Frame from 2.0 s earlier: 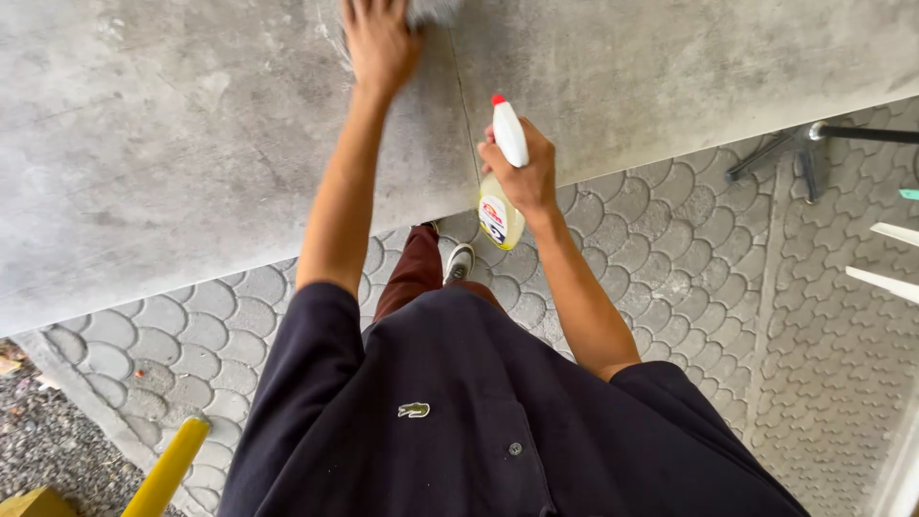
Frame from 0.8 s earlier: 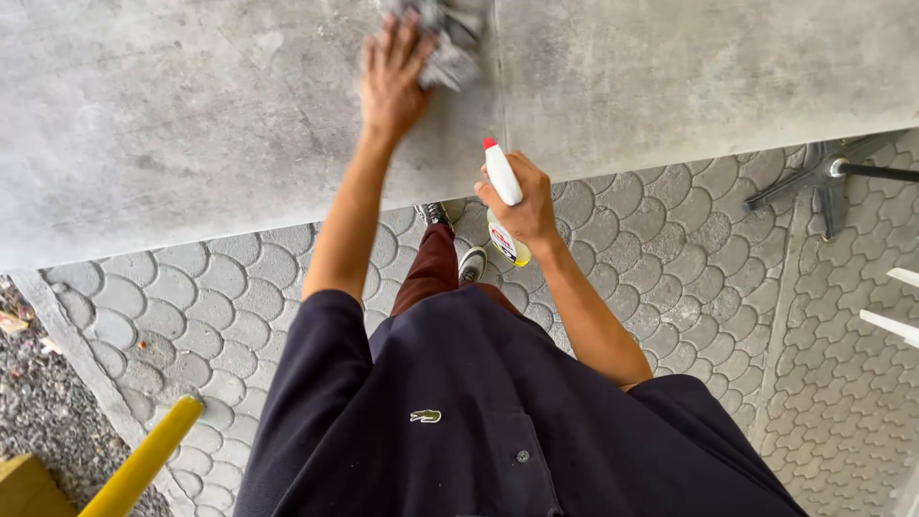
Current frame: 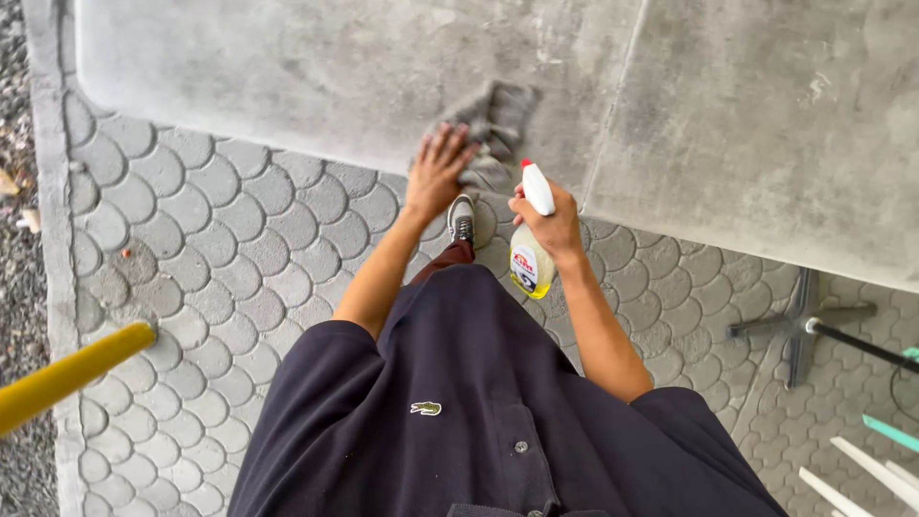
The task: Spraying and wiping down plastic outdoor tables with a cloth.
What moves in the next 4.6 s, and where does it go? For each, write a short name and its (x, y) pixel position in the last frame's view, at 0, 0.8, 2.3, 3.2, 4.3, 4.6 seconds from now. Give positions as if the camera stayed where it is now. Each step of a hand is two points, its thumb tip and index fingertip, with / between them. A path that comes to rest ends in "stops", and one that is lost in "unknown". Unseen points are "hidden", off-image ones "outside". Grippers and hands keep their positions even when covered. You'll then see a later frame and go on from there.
gray cleaning cloth: (488, 132) outside outside outside outside outside
spray bottle with red nozzle: (533, 234) (241, 83) outside outside outside outside
left hand: (468, 187)/(479, 147) (175, 20)/outside outside outside outside outside
right hand: (512, 204)/(515, 196) (202, 58)/(212, 56) outside outside outside outside

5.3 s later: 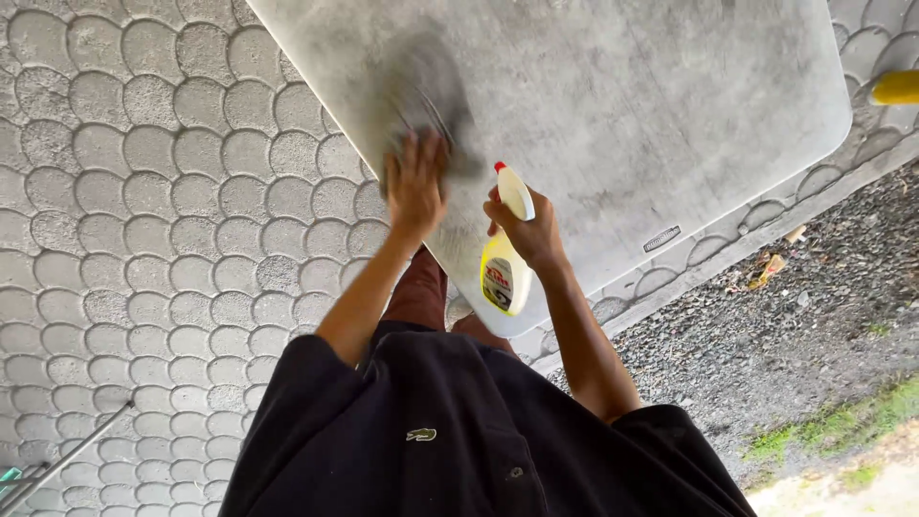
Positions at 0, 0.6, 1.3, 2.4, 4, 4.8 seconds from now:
gray cleaning cloth: (424, 108) (228, 88) (334, 45) (383, 110) outside (278, 176)
spray bottle with red nozzle: (507, 244) (421, 208) (457, 209) (543, 322) (541, 122) (427, 288)
left hand: (439, 163)/(427, 122) (229, 96)/(268, 102) (368, 74)/(346, 48) (432, 132)/(401, 101) outside (219, 181)/(258, 191)
right hand: (489, 208)/(491, 204) (395, 179)/(396, 175) (436, 180)/(441, 168) (522, 296)/(528, 283) (524, 85)/(529, 78) (393, 255)/(395, 248)

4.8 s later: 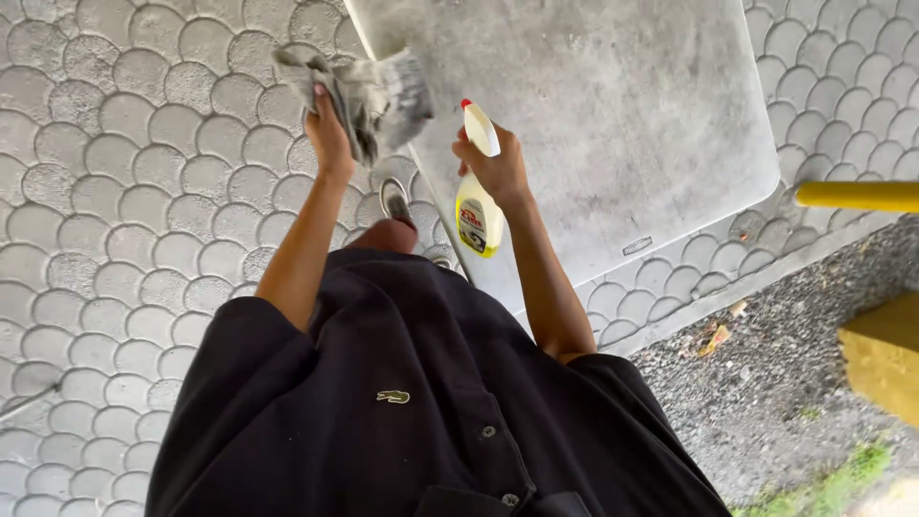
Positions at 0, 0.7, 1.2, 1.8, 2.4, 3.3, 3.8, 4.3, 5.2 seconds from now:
gray cleaning cloth: (366, 98) outside outside outside outside outside outside outside outside
spray bottle with red nozzle: (480, 184) outside outside (419, 2) outside outside outside outside outside
left hand: (322, 88)/(346, 107) outside outside outside outside outside outside outside outside
right hand: (460, 149)/(462, 145) outside outside outside outside outside outside outside outside

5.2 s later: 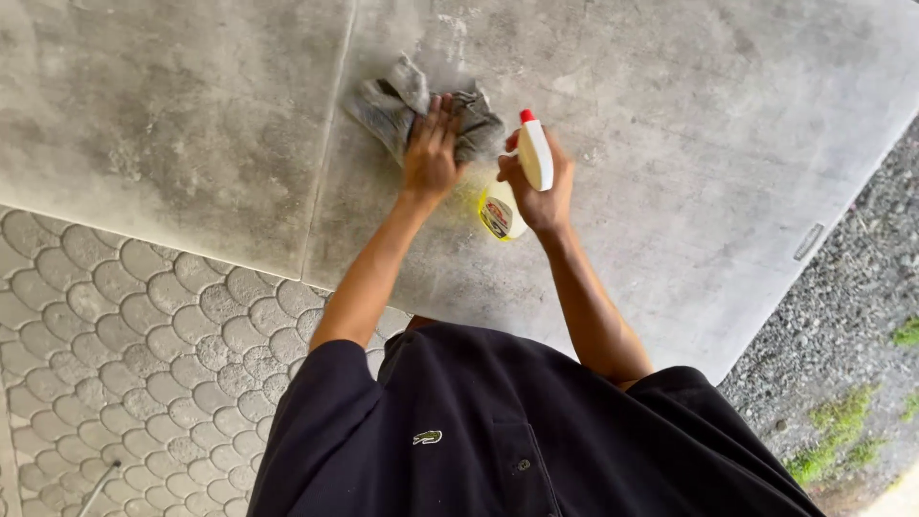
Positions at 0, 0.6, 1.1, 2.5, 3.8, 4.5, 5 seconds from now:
gray cleaning cloth: (419, 118) (521, 175) (581, 134) (531, 44) (377, 14) (329, 251) (123, 203)
spray bottle with red nozzle: (514, 182) (592, 240) (622, 244) (635, 250) (569, 214) (427, 428) (224, 315)
left hand: (467, 139)/(456, 95) (520, 205)/(532, 178) (582, 169)/(573, 145) (540, 73)/(520, 63) (407, 54)/(383, 6) (354, 265)/(334, 241) (157, 210)/(117, 197)
right hand: (505, 163)/(510, 136) (576, 203)/(580, 196) (614, 212)/(622, 202) (627, 219)/(634, 209) (557, 180)/(561, 170) (382, 412)/(383, 401) (183, 307)/(187, 295)

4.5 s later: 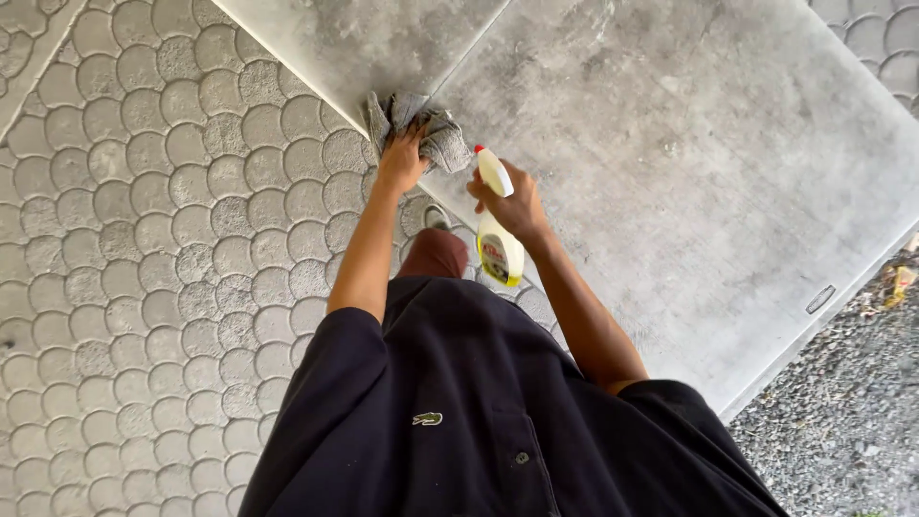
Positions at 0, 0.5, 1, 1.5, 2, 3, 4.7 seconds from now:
gray cleaning cloth: (414, 132) (281, 1) outside (317, 59) outside hidden outside
spray bottle with red nozzle: (497, 223) (367, 58) outside (303, 43) (304, 14) outside outside
left hand: (427, 156)/(422, 126) (304, 19)/outside (306, 12)/outside (350, 83)/(336, 51) (296, 11)/outside unknown
right hand: (469, 184)/(471, 178) (336, 37)/(342, 33) outside (266, 17)/(275, 17) outside outside outside

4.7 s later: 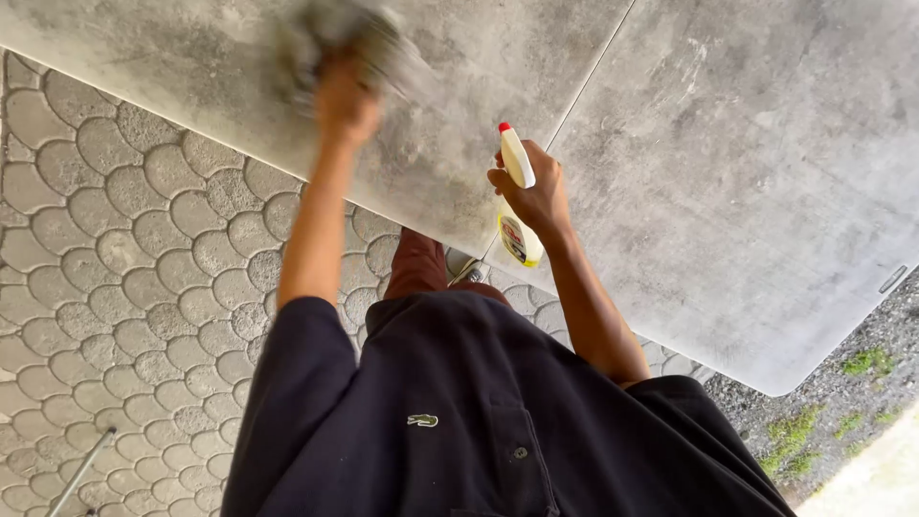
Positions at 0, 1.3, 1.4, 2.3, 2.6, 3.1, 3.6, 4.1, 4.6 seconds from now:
gray cleaning cloth: (349, 52) (415, 122) (365, 113) outside outside outside outside outside outside
spray bottle with red nozzle: (517, 201) (550, 208) (560, 229) (580, 138) (548, 72) (567, 63) (582, 75) (623, 41) (640, 73)
left hand: (369, 88)/(362, 53) (442, 161)/(434, 132) (396, 144)/(374, 115) outside (490, 47)/outside outside outside outside outside
right hand: (492, 178)/(499, 165) (534, 172)/(535, 165) (547, 195)/(549, 189) (559, 109)/(565, 100) (528, 34)/(533, 28) (540, 33)/(547, 24) (556, 49)/(563, 33) (601, 14)/outside (628, 43)/(638, 28)

